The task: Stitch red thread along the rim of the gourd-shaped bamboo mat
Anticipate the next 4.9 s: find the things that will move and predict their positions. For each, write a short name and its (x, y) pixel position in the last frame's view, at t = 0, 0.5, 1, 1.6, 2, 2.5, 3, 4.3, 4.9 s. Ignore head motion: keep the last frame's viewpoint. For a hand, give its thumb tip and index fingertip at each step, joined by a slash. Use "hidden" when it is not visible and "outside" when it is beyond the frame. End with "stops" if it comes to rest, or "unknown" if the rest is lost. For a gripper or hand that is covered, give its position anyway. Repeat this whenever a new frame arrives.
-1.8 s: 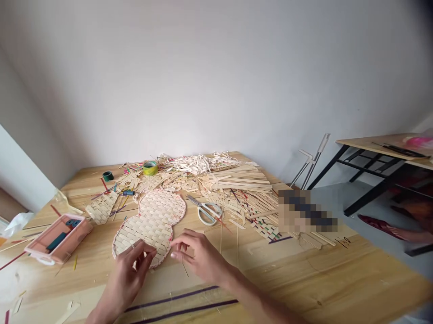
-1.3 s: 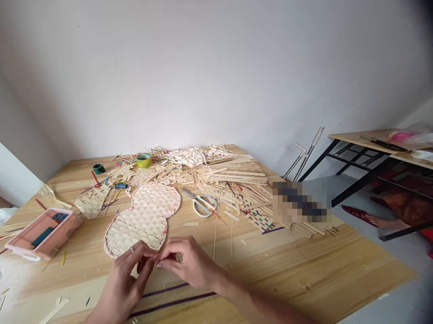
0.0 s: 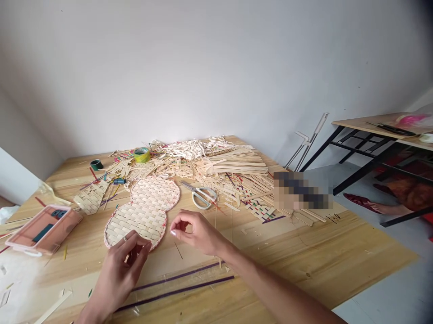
sewing needle: (179, 251) (179, 251) (179, 251) (179, 251) hidden hidden hidden (165, 248) (165, 246)
thin red thread: (161, 237) (165, 232) (162, 247) (161, 244) (161, 243) (162, 241) (162, 242) (159, 246) (160, 245)
left hand: (149, 246)/(148, 255) (150, 247)/(153, 234) (161, 250)/(164, 253) (158, 246)/(158, 256) (158, 245)/(158, 254) (160, 242)/(160, 250) (159, 243)/(159, 254) (155, 249)/(158, 252) (156, 248)/(158, 253)
right hand: (170, 233)/(171, 234) (171, 234)/(171, 236) (165, 247)/(164, 250) (179, 249)/(175, 251) (180, 240)/(179, 244) (191, 245)/(185, 246) (178, 251)/(176, 248) (170, 251)/(168, 252) (172, 248)/(169, 251)

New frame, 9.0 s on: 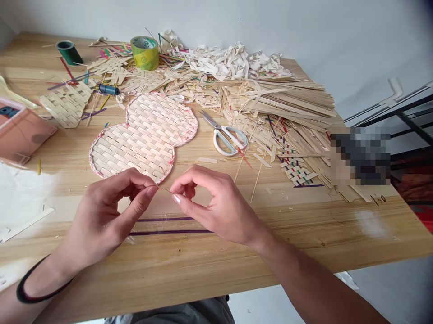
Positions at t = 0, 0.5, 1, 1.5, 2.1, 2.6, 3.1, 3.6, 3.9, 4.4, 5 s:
sewing needle: (167, 190) (166, 190) (166, 190) (167, 188) (165, 193) (165, 193) (162, 189) (159, 185) (159, 189) (149, 182) (166, 199)
thin red thread: (160, 187) (161, 188) (161, 188) (163, 188) (164, 192) (165, 193) (162, 196) (162, 203) (163, 204) (162, 193) (168, 205)
left hand: (153, 191)/(158, 194) (153, 191)/(159, 196) (153, 192)/(158, 195) (156, 193)/(162, 198) (162, 194)/(168, 196) (163, 193)/(165, 199) (162, 190)/(161, 204) (157, 184)/(157, 195) (156, 191)/(157, 200) (147, 178)/(147, 187) (163, 197)/(165, 202)
right hand: (176, 195)/(173, 198) (176, 196)/(172, 199) (176, 195)/(173, 200) (179, 191)/(174, 198) (169, 198)/(170, 198) (164, 198)/(167, 199) (169, 215)/(181, 215) (165, 202)/(167, 204) (163, 207)/(167, 195) (175, 191)/(176, 181) (167, 199)/(173, 192)

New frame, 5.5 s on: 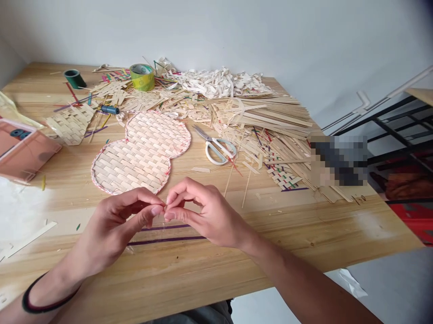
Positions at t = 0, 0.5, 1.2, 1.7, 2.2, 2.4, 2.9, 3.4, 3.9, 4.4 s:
sewing needle: (164, 210) (161, 203) (160, 201) (163, 203) (162, 204) (162, 205) (164, 205) stops
thin red thread: (164, 216) (162, 210) (163, 205) (166, 207) (166, 208) (166, 207) (168, 208) (168, 212) stops
left hand: (160, 208)/(163, 215) (157, 208)/(153, 214) (160, 208)/(157, 209) (166, 209)/(157, 212) (166, 212)/(159, 211) (167, 213)/(161, 212) (162, 210)/(161, 213) stops
right hand: (160, 217)/(169, 208) (160, 217)/(167, 206) (164, 211)/(169, 213) (170, 217)/(176, 216) (168, 217)/(176, 213) (167, 215)/(175, 210) (169, 210)/(174, 212) (171, 216)/(178, 216) stops

